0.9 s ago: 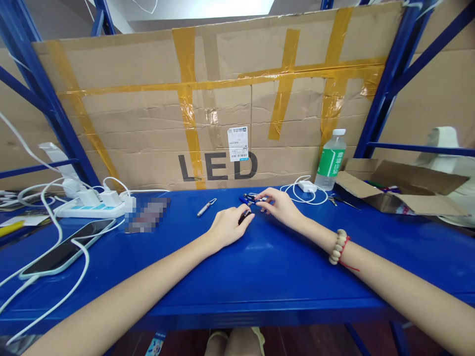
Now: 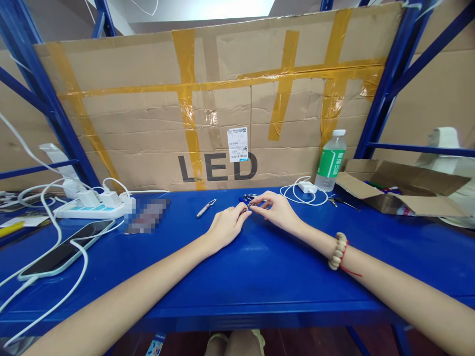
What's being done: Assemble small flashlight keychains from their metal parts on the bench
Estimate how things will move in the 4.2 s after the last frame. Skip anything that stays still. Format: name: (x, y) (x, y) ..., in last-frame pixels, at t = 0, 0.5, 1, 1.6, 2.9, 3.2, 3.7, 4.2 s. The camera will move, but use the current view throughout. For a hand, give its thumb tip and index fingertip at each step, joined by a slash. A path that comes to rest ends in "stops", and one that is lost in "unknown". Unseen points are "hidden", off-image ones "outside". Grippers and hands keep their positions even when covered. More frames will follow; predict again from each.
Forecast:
small metal flashlight cap: (249, 206) (247, 204) (250, 205) (254, 210) (250, 209) (251, 208) (255, 211) (253, 219)
left hand: (249, 212)/(248, 216) (248, 209)/(249, 214) (248, 210)/(251, 210) (250, 214)/(256, 209) (247, 209)/(252, 209) (249, 209)/(254, 211) (249, 213)/(254, 216) (249, 218)/(253, 222)
right hand: (251, 208)/(251, 204) (249, 203)/(247, 201) (252, 205)/(250, 205) (251, 212)/(257, 214) (254, 207)/(252, 200) (257, 207)/(252, 208) (254, 207)/(256, 214) (252, 216)/(260, 223)

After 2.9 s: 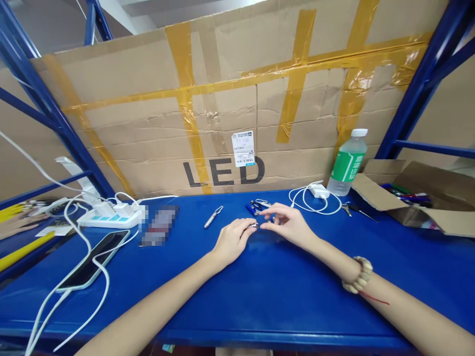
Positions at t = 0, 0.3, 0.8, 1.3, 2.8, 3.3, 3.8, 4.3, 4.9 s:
black mini flashlight body: (251, 226) (252, 226) (255, 230) (254, 235) (258, 234) stops
small metal flashlight cap: (257, 225) (257, 225) (261, 230) (260, 236) (264, 234) (261, 230) stops
left hand: (253, 226)/(258, 225) (256, 227)/(261, 227) (255, 230)/(261, 233) (255, 235)/(259, 239) (258, 236)/(267, 232) (256, 233)/(264, 229) (258, 235)/(266, 231) (258, 235)/(264, 231) (260, 235)/(263, 235)
right hand: (260, 227)/(259, 216) (264, 226)/(258, 225) (261, 229)/(262, 232) (259, 235)/(267, 241) (259, 237)/(274, 240) (265, 231)/(259, 229) (264, 231)/(264, 235) (263, 231)/(262, 232) (263, 233)/(261, 232)

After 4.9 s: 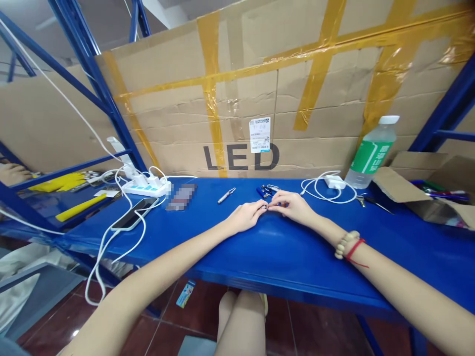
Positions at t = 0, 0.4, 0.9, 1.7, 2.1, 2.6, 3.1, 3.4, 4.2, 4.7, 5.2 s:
black mini flashlight body: (264, 207) (250, 199) (249, 199) (254, 205) (253, 203) (246, 203) (254, 203) (251, 199) (245, 208) (246, 207) (248, 219)
small metal flashlight cap: (268, 208) (261, 210) (261, 210) (266, 207) (265, 208) (254, 205) (260, 200) (249, 193) (249, 207) (251, 210) (253, 221)
left hand: (265, 209)/(269, 210) (255, 200)/(257, 198) (253, 201)/(255, 199) (255, 204)/(259, 203) (255, 202)/(258, 201) (251, 202)/(253, 200) (254, 204)/(260, 208) (252, 200)/(254, 207) (246, 206)/(251, 213) (246, 205)/(250, 210) (247, 214)/(250, 221)
right hand: (268, 208)/(267, 209) (279, 204)/(280, 207) (265, 200)/(265, 200) (261, 206)/(264, 205) (259, 208)/(260, 207) (255, 206)/(254, 205) (255, 200)/(263, 204) (247, 192)/(253, 193) (248, 202)/(251, 204) (247, 207)/(250, 208) (246, 218)/(252, 221)

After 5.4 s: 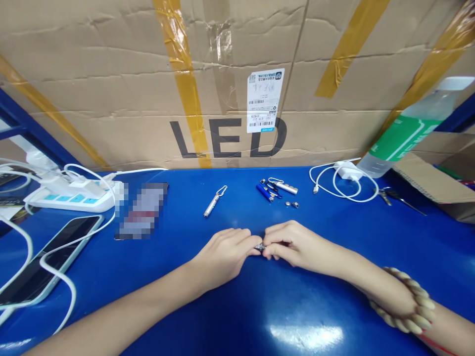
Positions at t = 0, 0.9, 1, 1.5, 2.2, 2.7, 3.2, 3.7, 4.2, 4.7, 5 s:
black mini flashlight body: (258, 247) (254, 235) (253, 232) (254, 236) (255, 244) (253, 241) (253, 241) (255, 245) (252, 234) (254, 242) (253, 244)
small metal flashlight cap: (263, 247) (260, 233) (259, 231) (260, 236) (262, 245) (259, 241) (260, 240) (262, 245) (260, 233) (261, 243) (261, 245)
left hand: (259, 247)/(257, 250) (254, 235)/(260, 233) (251, 231)/(259, 230) (253, 234)/(259, 235) (255, 245)/(259, 250) (257, 243)/(259, 242) (258, 242)/(254, 246) (261, 248)/(270, 245) (255, 234)/(262, 231) (254, 243)/(263, 246) (256, 244)/(255, 252)
right hand: (262, 249)/(271, 265) (257, 237)/(268, 251) (260, 237)/(261, 231) (264, 239)/(262, 238) (259, 244)/(263, 245) (254, 245)/(269, 249) (254, 245)/(272, 248) (256, 251)/(272, 250) (270, 232)/(262, 229) (268, 239)/(265, 244) (265, 242)/(266, 248)

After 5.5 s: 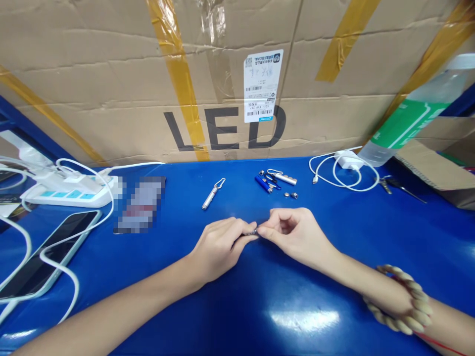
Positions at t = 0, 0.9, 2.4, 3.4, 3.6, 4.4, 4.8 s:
black mini flashlight body: (249, 233) (248, 224) (251, 231) (252, 232) (249, 229) stops
left hand: (256, 233)/(252, 237) (250, 224)/(258, 220) (250, 231)/(253, 236) (252, 233)/(264, 228) (251, 229)/(261, 227) (248, 227)/(259, 224) (247, 230)/(260, 230)
right hand: (252, 232)/(269, 239) (265, 223)/(257, 217) (260, 227)/(262, 232) (256, 234)/(264, 238) (255, 229)/(263, 233) (268, 224)/(258, 223) (265, 225)/(261, 232)

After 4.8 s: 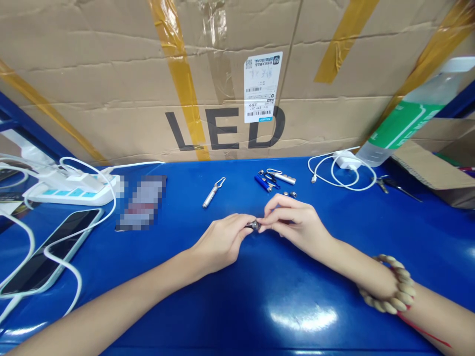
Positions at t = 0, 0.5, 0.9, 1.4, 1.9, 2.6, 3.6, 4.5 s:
left hand: (247, 227)/(260, 227) (249, 228)/(257, 230) (250, 230)/(257, 232) (253, 232)/(254, 237) (254, 230)/(254, 233) (253, 228)/(252, 233) (245, 222)/(256, 221) (249, 228)/(250, 234)
right hand: (264, 222)/(261, 229) (256, 227)/(262, 232) (256, 230)/(266, 236) (256, 241)/(270, 239) (255, 239)/(269, 236) (253, 234)/(264, 234) (260, 227)/(258, 217) (256, 229)/(261, 232)

